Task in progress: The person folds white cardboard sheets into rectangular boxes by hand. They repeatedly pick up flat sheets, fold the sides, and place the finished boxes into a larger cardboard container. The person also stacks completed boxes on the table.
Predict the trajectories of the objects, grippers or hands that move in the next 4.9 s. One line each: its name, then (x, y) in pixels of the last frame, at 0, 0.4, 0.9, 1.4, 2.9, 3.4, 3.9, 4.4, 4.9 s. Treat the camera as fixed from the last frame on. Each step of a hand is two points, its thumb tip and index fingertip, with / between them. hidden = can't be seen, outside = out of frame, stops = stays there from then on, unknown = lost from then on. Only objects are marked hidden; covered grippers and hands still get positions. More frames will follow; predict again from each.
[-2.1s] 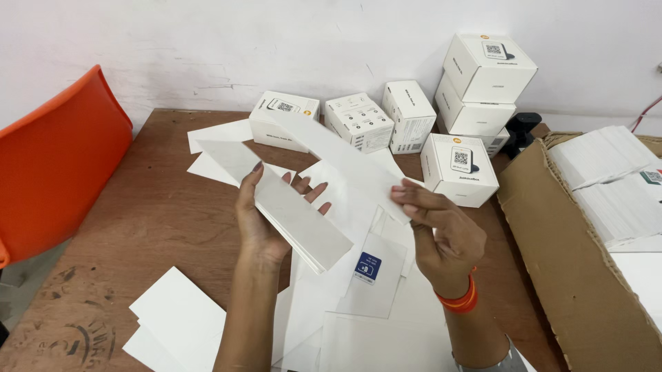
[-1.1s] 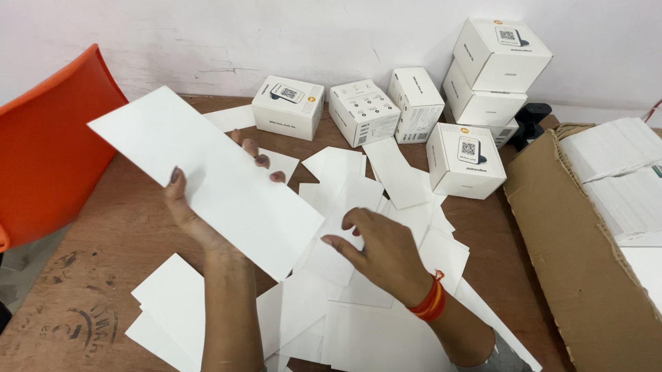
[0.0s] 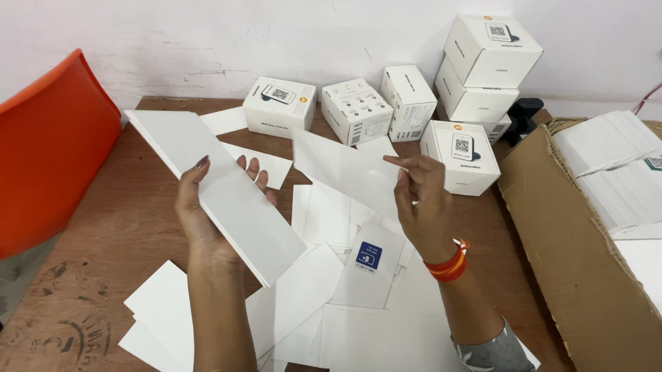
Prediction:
stack of white sheets: (219, 194) (246, 211) (264, 195) (241, 187) (256, 197) (259, 196) (267, 192) (360, 191) (324, 195)
white sheet: (349, 172) (256, 190) (264, 195) hidden hidden hidden hidden hidden hidden
white sheet: hidden hidden hidden hidden (286, 182) (306, 167) (267, 192) hidden hidden
white sheet: hidden hidden hidden hidden hidden hidden hidden (383, 174) (370, 157)
left hand: (203, 163)/(241, 159) (200, 155)/(240, 150) (227, 165)/(285, 152) (221, 173)/(256, 142) (212, 177)/(262, 130) (234, 176)/(264, 148) (239, 191)/(289, 145) (377, 231)/(352, 175) (359, 219)/(333, 177)
right hand: (398, 179)/(403, 171) (351, 253)/(355, 264) (310, 304)/(310, 267) (354, 189)/(367, 183) (332, 265)/(357, 194) (387, 208)/(382, 194) (358, 208)/(366, 208) (372, 207)/(394, 187) (401, 179)/(398, 167)

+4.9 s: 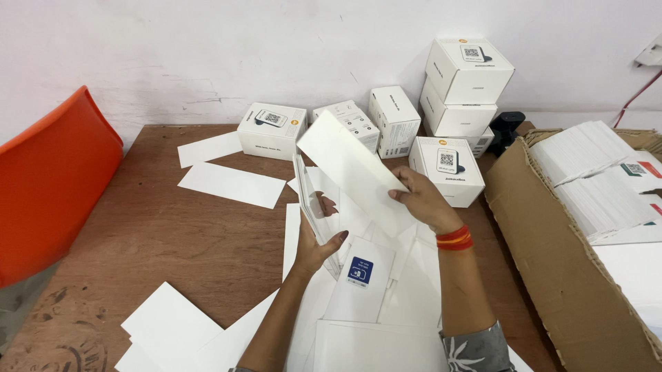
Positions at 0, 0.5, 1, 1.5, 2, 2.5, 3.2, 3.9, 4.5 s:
stack of white sheets: (313, 212) (291, 205) (327, 212) (346, 204) (351, 206) (429, 196) outside (644, 272) (617, 268)
white sheet: (357, 174) (302, 200) hidden hidden hidden hidden hidden hidden hidden
left hand: (348, 234)/(322, 194) (327, 219)/(303, 189) (354, 243)/(334, 197) (363, 251)/(343, 198) (364, 253)/(349, 204) (354, 227)/(354, 213) outside (629, 229)/(616, 243) (616, 243)/(608, 259)
right hand: (387, 194)/(384, 182) (336, 247)/(339, 234) (355, 241)/(355, 180) (331, 246)/(339, 174) (331, 244)/(344, 171) (437, 172)/(502, 145) outside outside outside

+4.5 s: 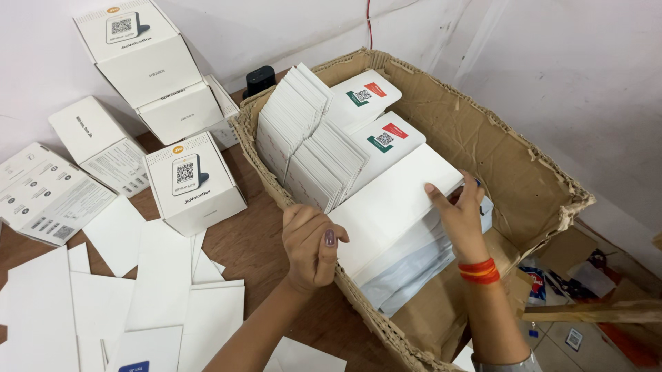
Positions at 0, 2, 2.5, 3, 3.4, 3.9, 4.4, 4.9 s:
stack of white sheets: (393, 207) (363, 251) stops
white sheet: hidden hidden hidden (196, 327) (149, 244) (79, 284) outside outside
white sheet: hidden hidden hidden hidden outside outside outside (230, 351)
left hand: (330, 232)/(341, 244) outside outside/(118, 352) outside/(47, 355) outside outside outside/(38, 316) outside
right hand: (428, 188)/(456, 173) outside outside/(212, 363) (211, 354)/(225, 311) (159, 284)/(180, 256) (91, 313)/(108, 274) outside/(32, 309) (222, 307)/(232, 250)

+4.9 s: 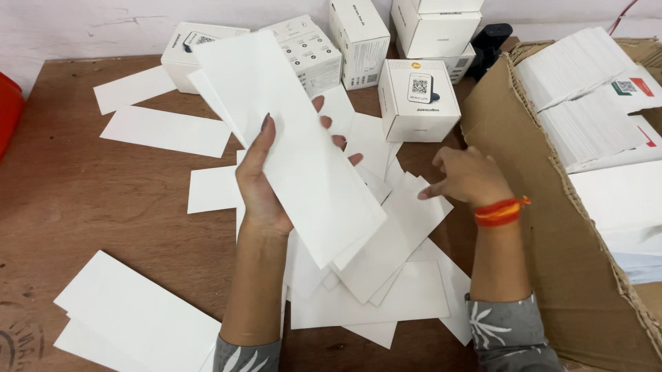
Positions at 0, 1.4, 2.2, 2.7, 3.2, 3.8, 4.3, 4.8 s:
stack of white sheets: (290, 150) (296, 187) (232, 156) (228, 158) (270, 170) (278, 169) (193, 160) (195, 166)
white sheet: (391, 238) (306, 192) hidden hidden hidden hidden hidden hidden
white sheet: hidden hidden (386, 238) (393, 214) (340, 172) (278, 169) hidden hidden
white sheet: (369, 303) (369, 303) (369, 303) (369, 303) (369, 303) (369, 303) (367, 291) (368, 272)
left hand: (266, 121)/(320, 100) (203, 125)/(282, 102) (141, 144)/(245, 104) (163, 135)/(244, 102) (182, 132)/(246, 99) (220, 132)/(282, 106) (142, 146)/(205, 95) (139, 143)/(205, 97)
right hand: (420, 198)/(438, 160) (366, 281)/(360, 252) (406, 219)/(410, 155) (433, 175)/(440, 163) (438, 204)/(430, 208) (357, 254)/(357, 211) (342, 337)/(289, 274) (321, 295)/(282, 235)

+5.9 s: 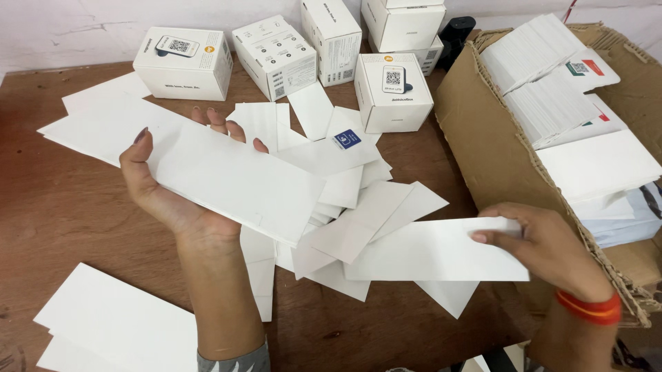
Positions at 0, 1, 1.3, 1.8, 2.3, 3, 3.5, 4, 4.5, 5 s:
stack of white sheets: (188, 170) (227, 176) (228, 161) (162, 165) (157, 169) (253, 225) (253, 223) (245, 217) (327, 239) (331, 236)
white sheet: (437, 250) (237, 175) (228, 161) hidden hidden hidden hidden hidden hidden hidden
white sheet: hidden hidden hidden (341, 252) (362, 244) (359, 119) (255, 200) (242, 216) hidden hidden
left hand: (140, 142)/(199, 108) (128, 156)/(219, 109) (164, 134)/(223, 103) (77, 159)/(155, 113) (71, 175)/(153, 132) (211, 204)/(257, 182) (197, 207)/(231, 180) (231, 217)/(264, 174) (329, 239)/(332, 235) (341, 250)/(328, 234)
right hand: (473, 237)/(481, 230) (341, 308)/(311, 239) (324, 296)/(295, 220) (315, 258)/(308, 219) (326, 268)/(309, 223) (407, 144)/(440, 85) (321, 220)/(336, 167) (309, 218)/(320, 174) (314, 202)/(327, 155) (329, 244)/(346, 208)

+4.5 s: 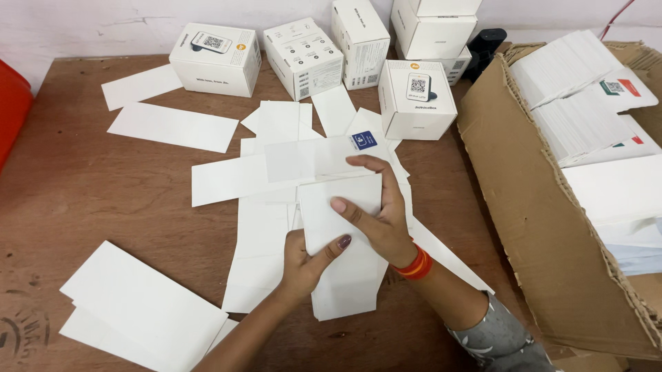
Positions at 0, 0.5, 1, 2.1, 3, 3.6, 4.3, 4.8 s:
stack of white sheets: (343, 243) (348, 240) (344, 195) (323, 209) (317, 203) (332, 215) (338, 205) (334, 201)
white sheet: (259, 253) (259, 253) (259, 253) (265, 252) (291, 270) (332, 215) (339, 204) (335, 200)
white sheet: (248, 178) (248, 178) (248, 178) (248, 178) (248, 178) (248, 178) (248, 178) (236, 166)
left hand: (345, 243)/(348, 239) (356, 255)/(344, 238) (347, 229)/(341, 223) (269, 242)/(238, 249) (231, 315)/(233, 316) (345, 283)/(297, 238) (370, 289)/(316, 208) (294, 171)/(268, 135)
right hand: (335, 205)/(351, 160) (347, 247)/(368, 213) (354, 228)/(357, 205) (337, 204)/(331, 198) (337, 212)/(333, 195) (347, 194)/(338, 189) (348, 194)/(339, 191) (343, 196)/(341, 190)

